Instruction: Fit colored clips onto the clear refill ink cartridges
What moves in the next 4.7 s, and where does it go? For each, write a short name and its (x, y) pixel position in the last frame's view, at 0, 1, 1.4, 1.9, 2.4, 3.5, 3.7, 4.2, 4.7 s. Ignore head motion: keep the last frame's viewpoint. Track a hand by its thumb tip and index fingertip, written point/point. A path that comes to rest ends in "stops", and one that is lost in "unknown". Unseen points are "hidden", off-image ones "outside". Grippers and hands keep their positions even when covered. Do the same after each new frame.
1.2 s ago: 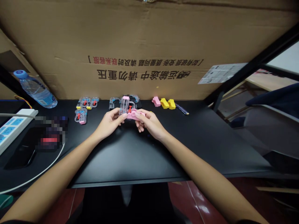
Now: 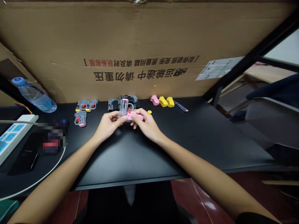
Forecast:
left hand: (130, 118)/(124, 121) (127, 119)/(125, 117) (127, 117)/(124, 120) (131, 121)/(127, 118) (125, 114)/(123, 116) (127, 115)/(126, 115) (123, 112)/(124, 111) (124, 113)/(125, 111) (124, 114)/(123, 107)
right hand: (130, 114)/(131, 116) (136, 109)/(134, 117) (136, 112)/(132, 110) (131, 116)/(131, 120) (139, 107)/(140, 112) (130, 119)/(132, 124) (140, 107)/(142, 113) (136, 111)/(136, 124) (131, 120)/(134, 129)

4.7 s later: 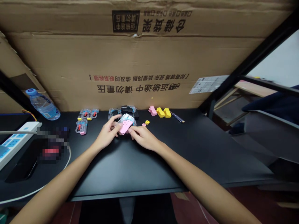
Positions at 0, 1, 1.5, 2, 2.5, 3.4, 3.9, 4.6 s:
clear cartridge with pink clip attached: (125, 124) (114, 128) (110, 125) stops
clear cartridge with pink end: (81, 127) (81, 127) (94, 135) (110, 145) (114, 146) stops
pink plastic clip: (152, 111) (152, 111) (152, 111) (152, 111) (152, 110) (153, 132) (141, 139) (141, 139)
left hand: (123, 123)/(122, 117) (114, 127)/(110, 129) (100, 118)/(97, 122) (119, 137)/(114, 140) (122, 136)/(120, 138) stops
right hand: (129, 129)/(132, 138) (133, 127)/(132, 131) (133, 127)/(132, 131) (133, 125)/(132, 130) (152, 114)/(148, 110) (147, 125)/(149, 129) (143, 123)/(141, 124) (147, 123)/(147, 124)

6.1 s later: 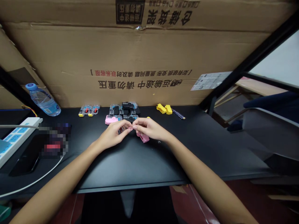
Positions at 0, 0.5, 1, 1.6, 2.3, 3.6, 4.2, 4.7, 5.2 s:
pink plastic clip: (143, 136) (141, 133) (133, 124) (132, 124) (132, 123) (125, 122) (126, 120) (128, 125) (128, 125)
small pink ring: (132, 128) (126, 123) (127, 123) (127, 120) (128, 120) hidden hidden hidden hidden
left hand: (132, 129)/(133, 128) (127, 124)/(128, 123) (128, 124)/(129, 122) (127, 122)/(129, 120) (128, 123)/(130, 121) (124, 120)/(125, 119) (125, 119)/(125, 117) (129, 123)/(128, 122) (126, 121)/(128, 119)
right hand: (132, 126)/(135, 128) (135, 132)/(141, 134) (132, 121)/(131, 123) (131, 121)/(130, 122) (133, 120)/(130, 120) (153, 108)/(152, 107) (143, 124)/(140, 124) (142, 125)/(142, 126) (145, 125)/(142, 125)

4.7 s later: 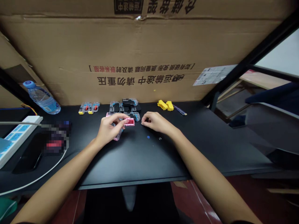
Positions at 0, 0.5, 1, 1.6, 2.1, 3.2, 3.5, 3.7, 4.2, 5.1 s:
pink plastic clip: (128, 122) (129, 122) (125, 125) (127, 125) (127, 128) (128, 127) (128, 127) (128, 126) (129, 121) (129, 118)
small pink ring: (143, 121) (145, 121) (144, 121) (140, 114) (129, 122) hidden hidden hidden hidden hidden
left hand: (129, 120)/(128, 119) (126, 119)/(128, 116) (123, 118)/(130, 117) (124, 119)/(130, 118) (128, 123)/(128, 125) (128, 123)/(130, 122) (127, 123)/(130, 121) (126, 122)/(130, 120) (118, 117)/(125, 117) (128, 123)/(127, 121)
right hand: (143, 122)/(142, 123) (145, 122)/(143, 122) (146, 122)/(142, 121) (141, 114)/(138, 115) (133, 123)/(128, 124) (130, 125)/(128, 125) (130, 125)/(129, 126) (130, 124)/(129, 126) (133, 121)/(130, 121) (133, 119)/(132, 120)

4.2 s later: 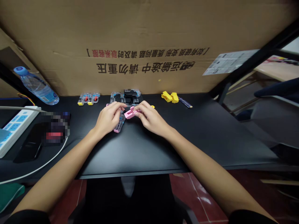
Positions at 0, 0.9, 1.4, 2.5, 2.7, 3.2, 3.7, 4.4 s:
clear cartridge with pink end: (120, 124) (120, 124) (120, 124) (122, 122) (126, 126) (126, 122) (124, 112) (123, 107)
pink plastic clip: (131, 113) (131, 109) (131, 110) (140, 104) (140, 104) (141, 105) (144, 106) (135, 111)
left hand: (119, 108)/(127, 108) (130, 114)/(128, 113) (131, 114)/(128, 114) (128, 125)/(125, 120) (130, 131)/(129, 127) (129, 125)/(132, 120) (127, 111)/(128, 101) (128, 108)/(125, 97)
right hand: (135, 112)/(132, 113) (135, 110)/(134, 111) (134, 110)/(133, 110) (140, 102)/(142, 102) (141, 102)/(143, 102) (140, 102)/(143, 102) (142, 100)/(143, 102) (130, 117)/(134, 101)

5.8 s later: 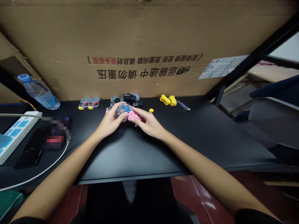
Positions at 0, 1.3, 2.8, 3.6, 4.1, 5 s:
right hand: (130, 119)/(127, 106) (134, 111)/(130, 106) (133, 114)/(128, 107) stops

